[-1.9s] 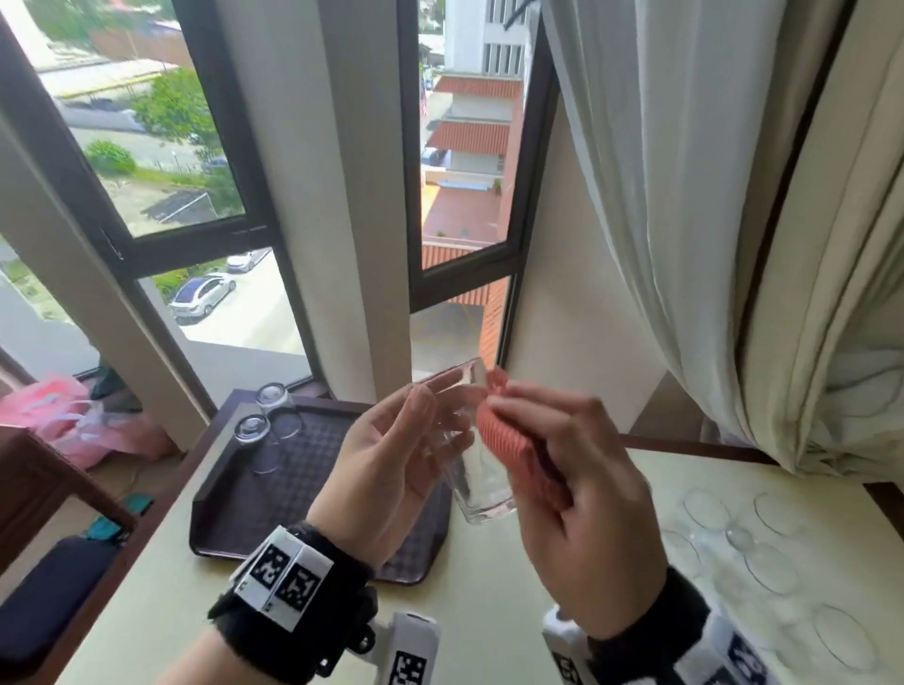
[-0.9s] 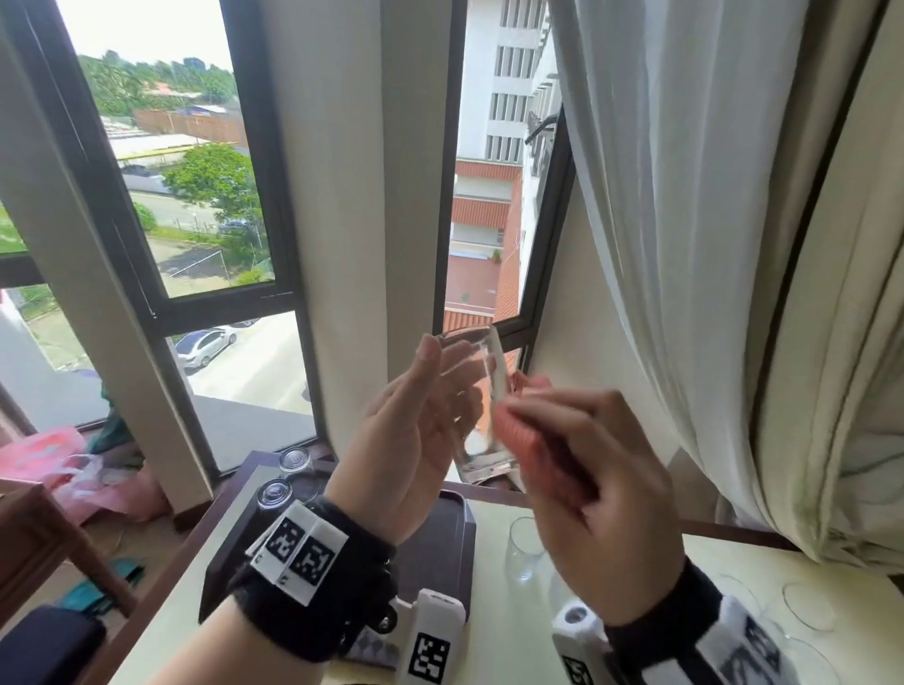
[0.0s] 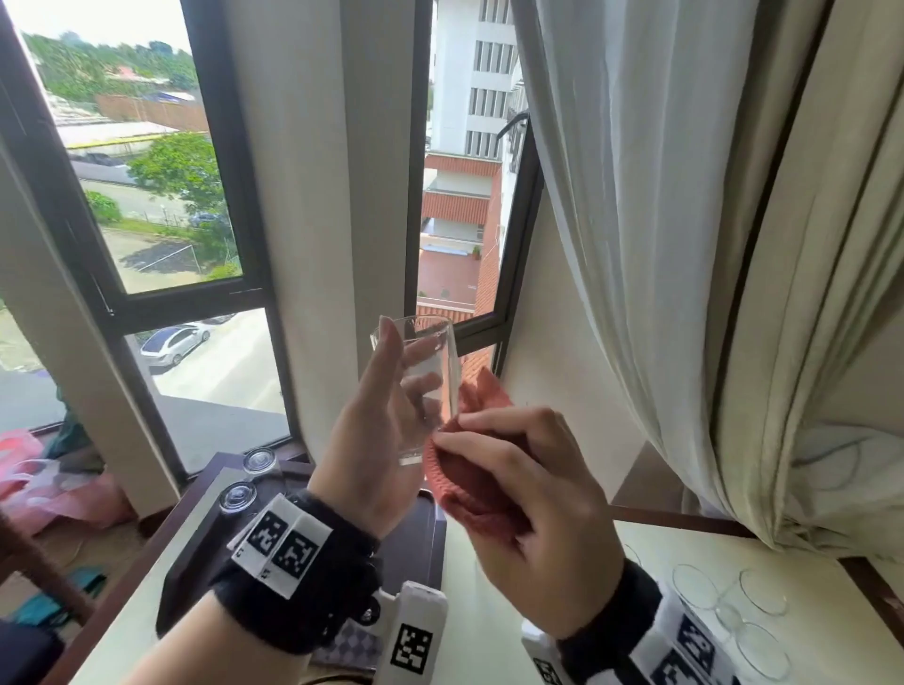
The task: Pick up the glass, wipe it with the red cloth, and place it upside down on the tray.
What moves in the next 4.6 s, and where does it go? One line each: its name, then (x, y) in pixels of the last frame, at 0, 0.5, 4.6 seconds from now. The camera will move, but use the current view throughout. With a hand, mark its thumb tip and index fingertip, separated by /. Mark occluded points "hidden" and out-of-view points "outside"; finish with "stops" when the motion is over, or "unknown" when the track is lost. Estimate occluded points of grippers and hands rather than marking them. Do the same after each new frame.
clear drinking glass: (421, 391) (437, 397) (475, 385)
red cloth: (470, 466) (484, 470) (515, 460)
left hand: (390, 332)/(451, 343) (408, 335)/(470, 344) (438, 313)/(511, 375)
right hand: (451, 475)/(454, 431) (462, 477)/(467, 434) (499, 469)/(505, 400)

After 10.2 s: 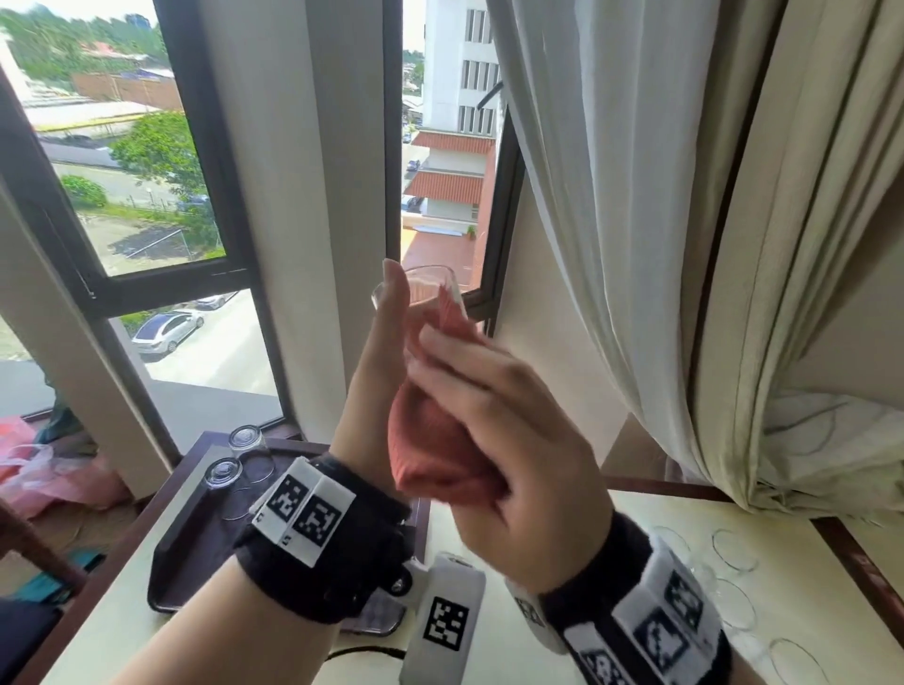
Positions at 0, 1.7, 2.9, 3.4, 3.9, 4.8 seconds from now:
clear drinking glass: (424, 318) (451, 347) (483, 353) (483, 365) (493, 363) (458, 364)
red cloth: (441, 424) (512, 413) (543, 327) (542, 324) (556, 323) (525, 424)
left hand: (426, 289)/(492, 330) (438, 282)/(489, 319) (434, 296)/(512, 321) (444, 292)/(505, 316) (466, 288)/(512, 311) (399, 289)/(482, 330)
right hand: (426, 442)/(439, 362) (504, 413)/(498, 370) (522, 325)/(524, 294) (522, 318)/(528, 286) (537, 321)/(539, 289) (510, 421)/(504, 392)

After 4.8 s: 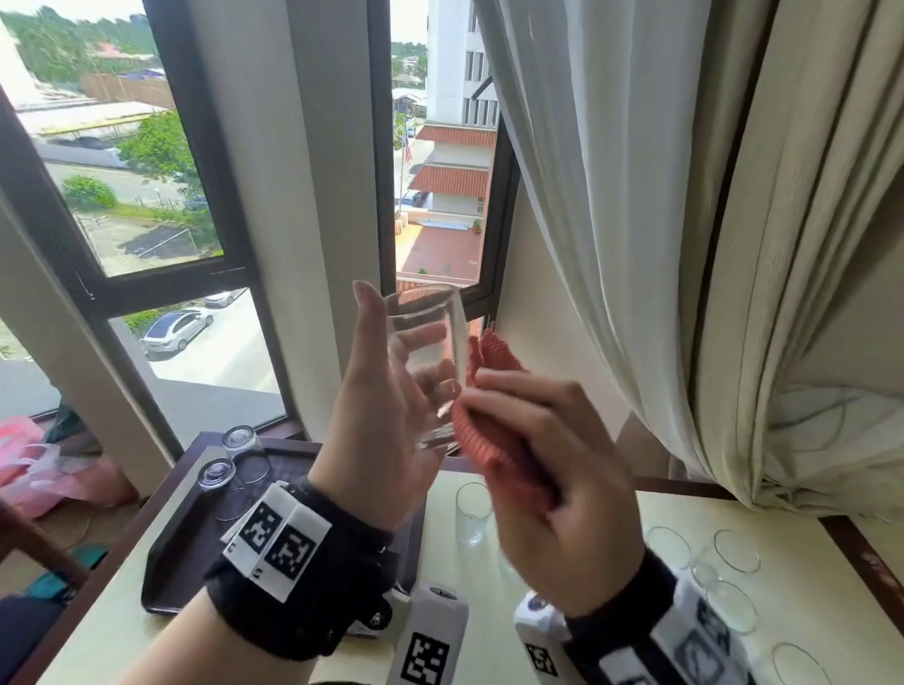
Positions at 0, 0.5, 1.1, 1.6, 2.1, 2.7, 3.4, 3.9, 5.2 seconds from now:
clear drinking glass: (431, 367) (413, 350) (430, 362) (403, 366) (408, 368) (448, 361) (530, 373) (546, 373) (553, 403)
red cloth: (497, 431) (467, 417) (501, 400) (482, 431) (489, 423) (539, 441) (636, 383) (637, 400) (621, 365)
left hand: (364, 289)/(459, 330) (351, 273)/(447, 323) (349, 291)/(458, 328) (345, 276)/(448, 324) (339, 273)/(434, 317) (359, 297)/(458, 321) (543, 391)/(476, 336) (556, 393)/(484, 334) (555, 404)/(494, 368)
right hand: (481, 428)/(477, 397) (445, 424)/(448, 380) (479, 399)/(475, 365) (465, 432)/(457, 390) (468, 410)/(462, 383) (511, 440)/(512, 401) (633, 391)/(586, 392) (632, 394)/(590, 374) (623, 344)/(574, 369)

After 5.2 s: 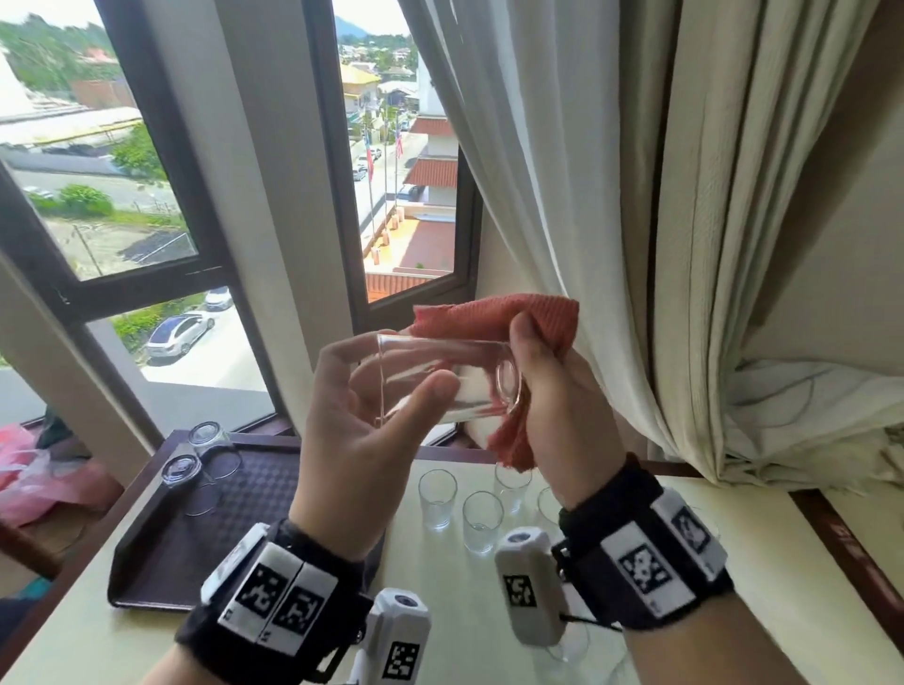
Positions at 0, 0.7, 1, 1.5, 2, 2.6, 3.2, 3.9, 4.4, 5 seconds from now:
clear drinking glass: (449, 379) (456, 395) (371, 369) (369, 354) (350, 353) (337, 346) (350, 360) (350, 375) (373, 389) (398, 386)
red cloth: (520, 339) (512, 373) (449, 385) (375, 373) (357, 407) (350, 402) (366, 384) (369, 413) (404, 420) (382, 415)
left hand: (442, 378)/(396, 347) (484, 408)/(467, 398) (381, 352)/(413, 369) (373, 359)/(396, 368) (338, 364)/(377, 370) (318, 353)/(389, 355) (348, 361)/(389, 364) (342, 358)/(385, 371) (317, 328)/(376, 361) (340, 358)/(395, 360)
right hand: (515, 317)/(480, 345) (511, 376)/(495, 361) (435, 435)/(447, 366) (368, 444)/(375, 451) (347, 475)/(302, 426) (329, 470)/(292, 405) (332, 472)/(331, 450) (337, 429)/(357, 455) (378, 437)/(388, 410) (359, 458)/(351, 421)

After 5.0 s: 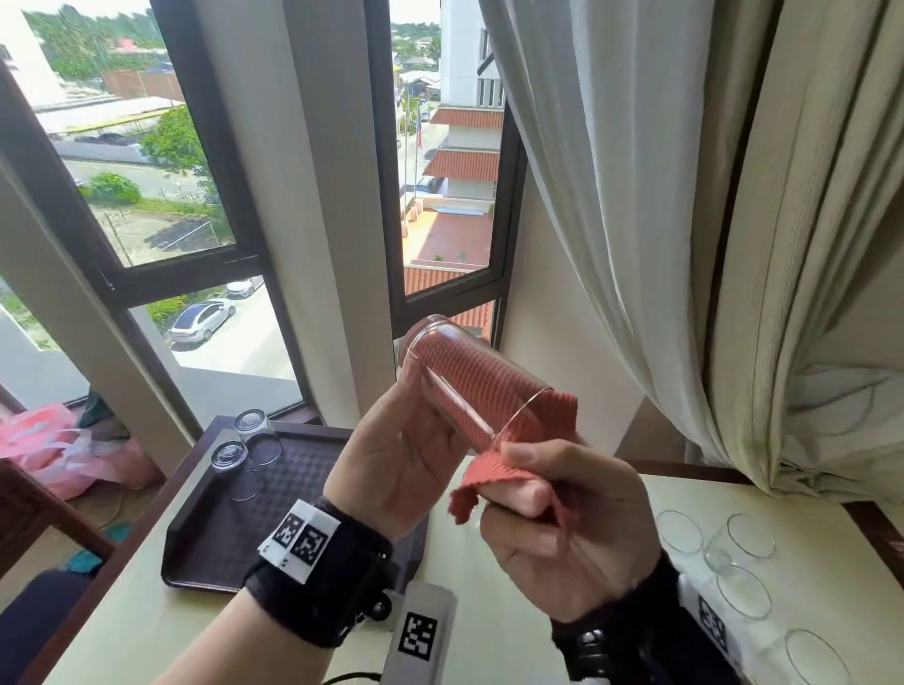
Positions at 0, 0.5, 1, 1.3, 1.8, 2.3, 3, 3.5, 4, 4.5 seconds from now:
clear drinking glass: (477, 384) (479, 399) (489, 414) (482, 408) (438, 457) (282, 477) (195, 508) (208, 505) (218, 502) (218, 502)
red cloth: (501, 417) (485, 426) (486, 414) (526, 444) (436, 464) (352, 514) (313, 524) (330, 534) (355, 541) (465, 521)
left hand: (428, 354)/(467, 356) (435, 360)/(469, 361) (458, 362)/(475, 368) (442, 381)/(479, 374) (410, 408)/(424, 424) (271, 445)/(260, 447) (216, 503)/(192, 483) (227, 505)/(202, 485) (241, 497)/(187, 484) (423, 485)/(407, 456)
right hand: (481, 461)/(468, 422) (486, 483)/(470, 473) (510, 503)/(514, 501) (511, 520)/(470, 443) (450, 538)/(457, 521) (338, 525)/(316, 517) (295, 531)/(318, 535) (314, 541)/(329, 542) (338, 548)/(350, 547) (444, 521)/(467, 521)

